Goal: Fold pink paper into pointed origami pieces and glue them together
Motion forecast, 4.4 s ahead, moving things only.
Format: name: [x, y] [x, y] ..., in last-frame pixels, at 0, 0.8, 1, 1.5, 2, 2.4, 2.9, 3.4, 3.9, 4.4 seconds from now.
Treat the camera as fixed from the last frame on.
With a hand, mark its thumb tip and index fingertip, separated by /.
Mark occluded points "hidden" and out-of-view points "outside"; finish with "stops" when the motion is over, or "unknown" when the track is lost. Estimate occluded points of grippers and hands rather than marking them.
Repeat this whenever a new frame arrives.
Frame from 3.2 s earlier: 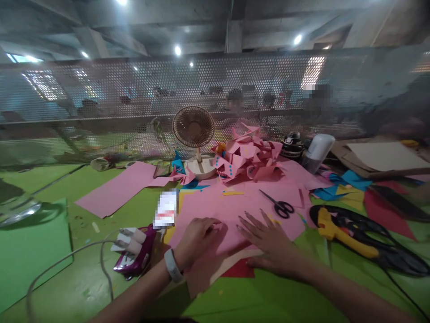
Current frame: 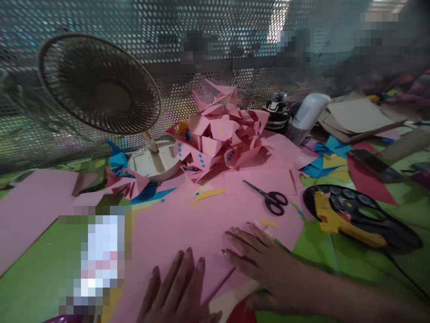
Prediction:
pink paper sheet with a diagonal fold: [205, 242] [206, 247] [207, 247] [207, 246] [207, 246] [208, 250] [207, 267] [214, 261] [210, 272] [215, 252]
right hand: [253, 318]/[227, 256] [251, 318]/[225, 262] [251, 318]/[225, 264] [252, 316]/[226, 263] [251, 314]/[226, 259] [254, 310]/[230, 258] [261, 314]/[234, 257] [269, 280]/[254, 226] outside/[208, 290] [262, 300]/[249, 239]

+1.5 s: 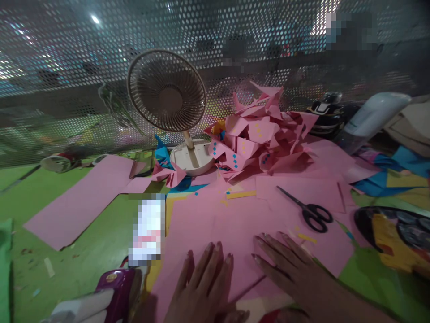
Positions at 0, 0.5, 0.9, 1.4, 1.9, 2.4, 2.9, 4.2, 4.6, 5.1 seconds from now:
pink paper sheet with a diagonal fold: [236, 242] [236, 242] [238, 246] [239, 261] [245, 257] [244, 267] [245, 250] [237, 274] [234, 270] [235, 282]
left hand: [229, 302]/[235, 261] [231, 303]/[233, 260] [236, 319]/[235, 264] outside/[249, 286] outside/[246, 291] outside/[244, 286] unknown
right hand: outside/[256, 263] [281, 322]/[257, 260] [285, 320]/[261, 259] outside/[266, 260] [304, 295]/[288, 234] outside/[238, 283] [295, 313]/[283, 245] [287, 291]/[278, 241] [275, 270]/[272, 231] [291, 267]/[285, 249]

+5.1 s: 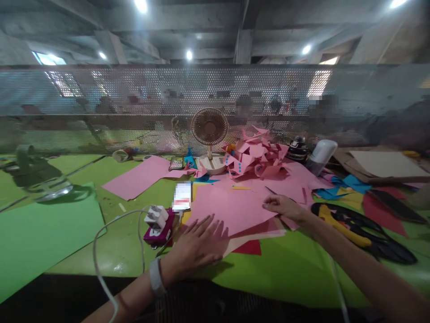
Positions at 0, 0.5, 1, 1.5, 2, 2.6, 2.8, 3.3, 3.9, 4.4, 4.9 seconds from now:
pink paper sheet with a diagonal fold: [235, 209] [237, 193] [239, 200] [268, 242] [270, 231] [244, 237] [243, 236] [242, 223] [245, 230] [246, 234] [241, 240]
left hand: [219, 259]/[222, 222] [208, 207]/[209, 202] [206, 188]/[204, 192] [271, 196]/[269, 203] [280, 204]/[281, 198] [233, 268]/[240, 234] [231, 268]/[239, 234] [218, 258]/[233, 231] [216, 232]/[232, 223] [216, 243]/[230, 229] [208, 249]/[227, 241]
right hand: [264, 206]/[264, 207] [275, 200]/[274, 199] [269, 241]/[268, 242] [296, 202]/[281, 179] [308, 222]/[293, 215] [277, 248]/[260, 234] [276, 247]/[258, 232] [276, 241]/[261, 226] [280, 227]/[265, 221] [281, 232]/[266, 222] [271, 246]/[257, 233]

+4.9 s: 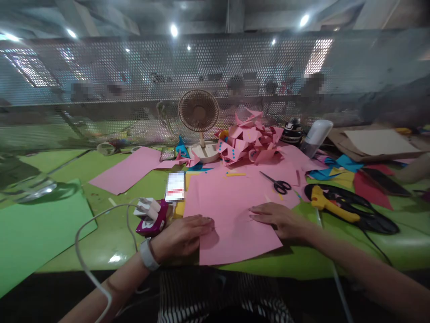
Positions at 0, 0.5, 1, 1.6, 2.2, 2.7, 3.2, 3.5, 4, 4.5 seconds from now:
pink paper sheet with a diagonal fold: [234, 226] [233, 226] [231, 219] [232, 221] [232, 222] [231, 207] [229, 209] [231, 218] [229, 229] [226, 213]
left hand: [201, 238]/[220, 229] [202, 249]/[214, 231] [200, 231]/[215, 227] [199, 233]/[213, 228] [200, 234]/[214, 228] [208, 219]/[202, 228] [211, 232]/[214, 224] [206, 236]/[218, 224] [206, 263]/[217, 227] [205, 205]/[203, 189]
right hand: [264, 229]/[249, 218] [271, 230]/[259, 225] [272, 226]/[259, 223] [266, 222]/[259, 224] [267, 225]/[259, 224] [258, 215]/[263, 220] [264, 221]/[259, 220] [263, 211]/[256, 209] [242, 216]/[253, 217] [243, 206]/[249, 208]

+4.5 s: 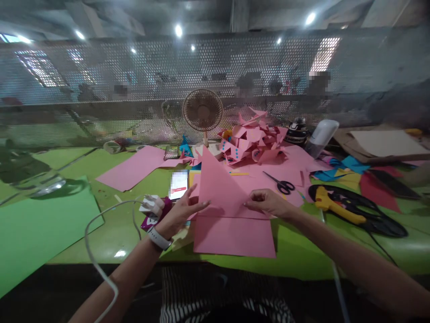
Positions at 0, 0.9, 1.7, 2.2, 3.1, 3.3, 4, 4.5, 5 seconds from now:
pink paper sheet with a diagonal fold: [228, 211] [226, 226] [227, 197] [230, 195] stops
left hand: [208, 203]/[206, 187] [209, 225]/[222, 222] [213, 196]/[205, 193] [232, 223]/[240, 209] [237, 228]/[239, 205] [238, 233]/[240, 205] [238, 234]/[239, 207] [238, 234]/[238, 208] [240, 237]/[242, 212]
right hand: [246, 204]/[252, 207] [261, 220]/[248, 215] [250, 201]/[251, 202] [252, 201]/[250, 200] [255, 206]/[261, 210] [255, 207]/[260, 210] [258, 211]/[268, 212] [259, 209]/[264, 208] [254, 239]/[242, 211]

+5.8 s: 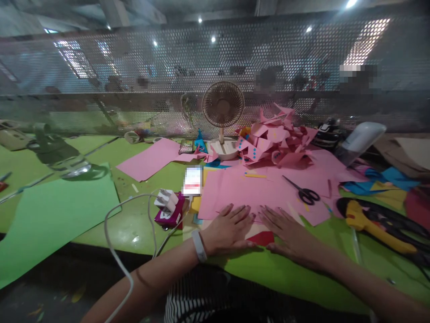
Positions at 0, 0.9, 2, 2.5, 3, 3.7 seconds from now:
right hand: [269, 249]/[259, 217] [284, 256]/[271, 218] [282, 227]/[301, 239] [261, 216]/[277, 223] stops

